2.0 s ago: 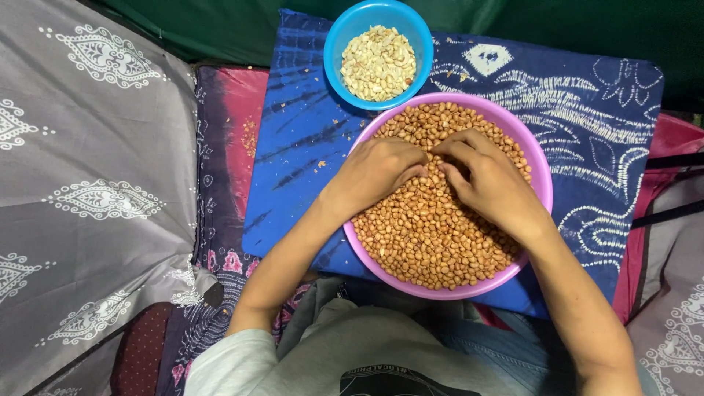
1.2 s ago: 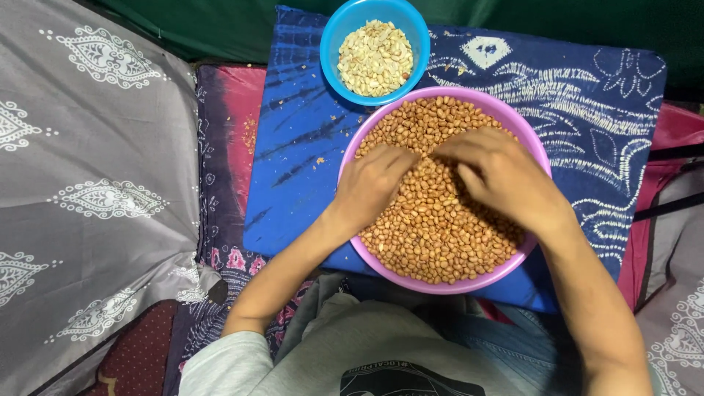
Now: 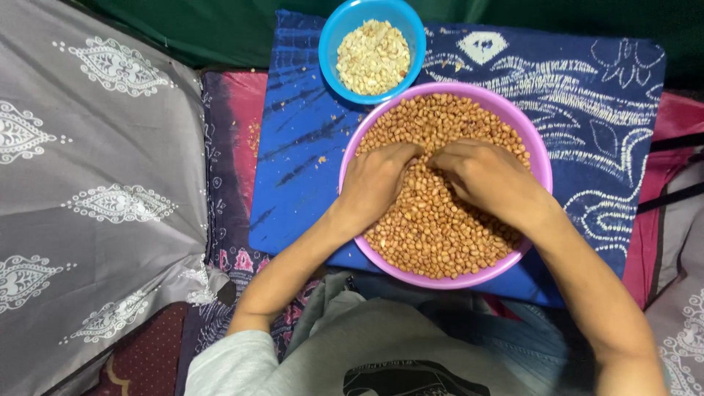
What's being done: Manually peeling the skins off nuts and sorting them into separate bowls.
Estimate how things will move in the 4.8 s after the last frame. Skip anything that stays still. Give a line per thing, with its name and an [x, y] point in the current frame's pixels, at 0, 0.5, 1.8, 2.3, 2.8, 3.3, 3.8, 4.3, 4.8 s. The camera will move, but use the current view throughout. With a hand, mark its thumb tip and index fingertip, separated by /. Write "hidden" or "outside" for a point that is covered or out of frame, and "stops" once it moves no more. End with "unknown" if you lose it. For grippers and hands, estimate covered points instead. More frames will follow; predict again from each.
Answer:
handful of brown peanuts: hidden hidden hidden hidden hidden hidden [438, 188] [455, 172] [440, 167]
left hand: [408, 158]/[419, 153] [406, 148]/[406, 145] [415, 182]/[389, 130] [440, 166]/[419, 104] [396, 204]/[383, 153] [420, 235]/[412, 168] [423, 203]/[436, 157] [429, 172]/[457, 137] [439, 180]/[445, 137]
right hand: [456, 172]/[437, 166] [438, 141]/[431, 133] [420, 195]/[407, 152] [436, 195]/[443, 142] [408, 197]/[417, 140] [477, 197]/[469, 154] [449, 210]/[433, 175] [487, 193]/[447, 152] [468, 176]/[432, 138]

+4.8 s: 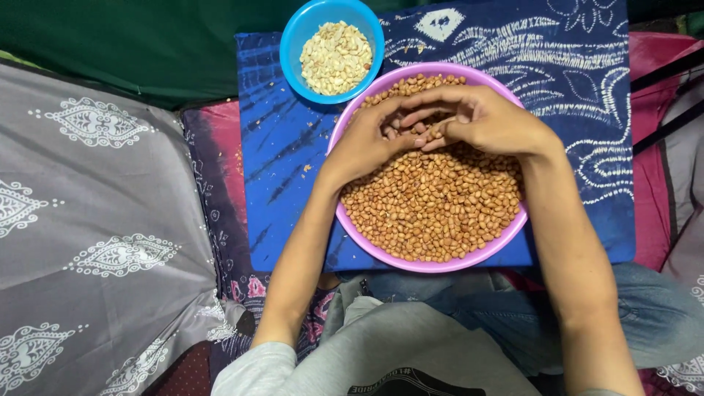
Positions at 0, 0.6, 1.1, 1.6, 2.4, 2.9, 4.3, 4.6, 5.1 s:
handful of brown peanuts: [420, 132] [415, 118] hidden hidden hidden hidden hidden hidden hidden
left hand: [422, 145]/[419, 103] [401, 130]/[411, 104] [403, 104]/[405, 85] [391, 82]/[396, 67] [394, 103]/[402, 89] [422, 129]/[430, 115] [420, 124]/[425, 113] [396, 95]/[404, 78] [414, 141]/[436, 129]
right hand: [448, 133]/[405, 104] [445, 123]/[427, 106] [426, 131]/[409, 100] [420, 136]/[411, 90] [420, 126]/[404, 97] [432, 123]/[449, 108] [434, 120]/[435, 116] [443, 121]/[427, 112] [452, 123]/[421, 95]

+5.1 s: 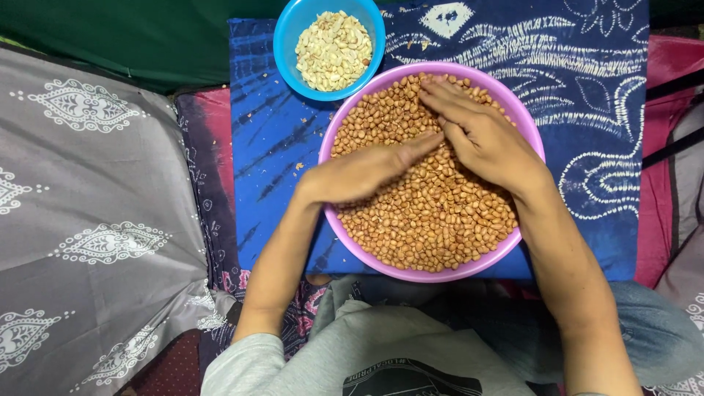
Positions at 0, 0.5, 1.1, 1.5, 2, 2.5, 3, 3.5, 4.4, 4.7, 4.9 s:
left hand: [406, 151]/[434, 135] [387, 92]/[403, 82] [395, 106]/[415, 105] [392, 113]/[391, 144] [393, 111]/[399, 122] [400, 120]/[406, 114] [404, 117]/[407, 107] [397, 119]/[406, 106] [403, 118]/[409, 113] [407, 122]/[415, 116] [407, 128]/[410, 115]
right hand: [452, 129]/[421, 97] [469, 131]/[427, 124] [459, 129]/[424, 105] [448, 163]/[406, 144] [420, 175]/[404, 161] [445, 107]/[426, 82] [419, 128]/[412, 97] [412, 120]/[408, 87] [420, 128]/[421, 112] stops

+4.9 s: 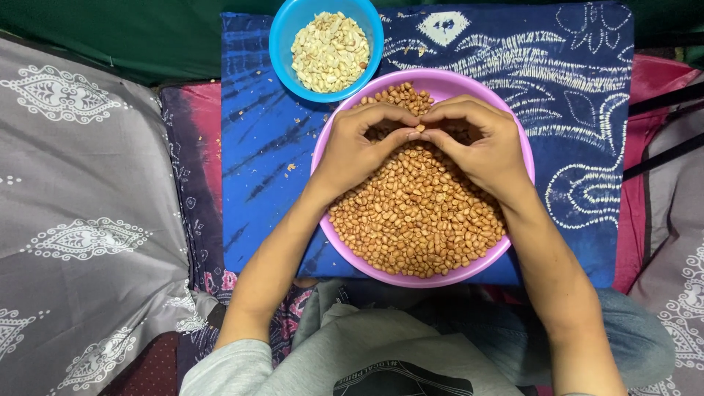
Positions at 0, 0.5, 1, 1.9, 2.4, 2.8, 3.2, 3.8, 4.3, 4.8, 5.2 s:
brown peanut: [420, 129] [418, 131] [418, 132] [413, 119] [409, 112] [414, 125] [419, 131] hidden hidden hidden hidden
left hand: [413, 134]/[416, 121] [414, 134]/[416, 105] [415, 137]/[418, 122] [413, 127]/[413, 102] [408, 121]/[413, 106] [410, 131]/[418, 123] [413, 135]/[420, 132] [400, 133]/[410, 124] [403, 151]/[411, 145] [398, 169]/[404, 156] [382, 129]/[384, 119]
right hand: [423, 133]/[427, 120] [419, 136]/[419, 125] [424, 136]/[425, 134] [416, 137]/[414, 117] [416, 132]/[403, 113] [421, 128]/[416, 130] [432, 131]/[425, 134] [458, 118]/[434, 98] [428, 149]/[410, 125] [427, 162]/[407, 132] [424, 168]/[398, 151]

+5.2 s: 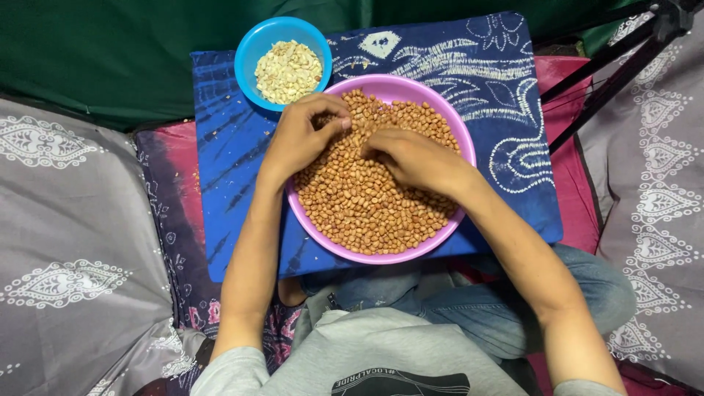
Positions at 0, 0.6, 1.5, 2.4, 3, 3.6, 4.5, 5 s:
left hand: [349, 128]/[349, 120] [381, 143]/[386, 138] [360, 114]/[367, 109] [348, 102]/[352, 98] [350, 106]/[350, 104] [350, 117]/[351, 107] [362, 134]/[369, 124] [376, 135]/[377, 121]
right hand: [390, 159]/[366, 149] [434, 121]/[412, 102] [418, 110]/[400, 90] [388, 159]/[361, 147] [388, 112]/[364, 95] [389, 138]/[361, 116] [398, 130]/[371, 74] [384, 126]/[374, 66]

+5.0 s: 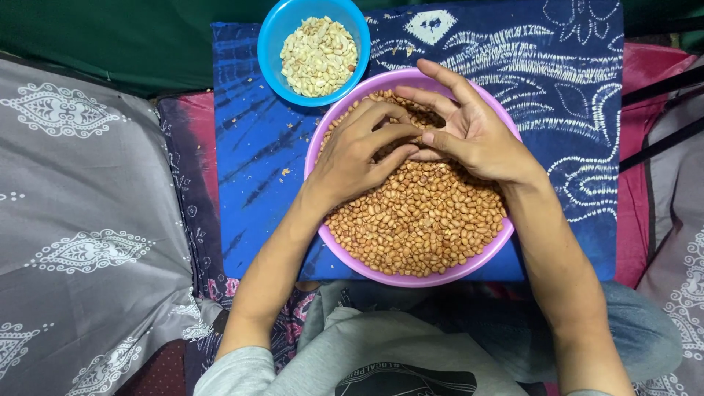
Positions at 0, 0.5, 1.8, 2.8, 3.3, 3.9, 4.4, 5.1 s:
left hand: [414, 148]/[417, 133] [406, 132]/[411, 130] [410, 134]/[410, 125] [410, 139]/[411, 132] [403, 137]/[410, 126] [407, 142]/[407, 128] [400, 134]/[396, 123] [396, 124]/[398, 108]
right hand: [425, 138]/[421, 62] [411, 141]/[411, 116] [416, 129]/[417, 127] [419, 129]/[422, 132] [418, 135]/[418, 135] [421, 127]/[420, 131] [431, 114]/[424, 115] [423, 122]/[422, 111]

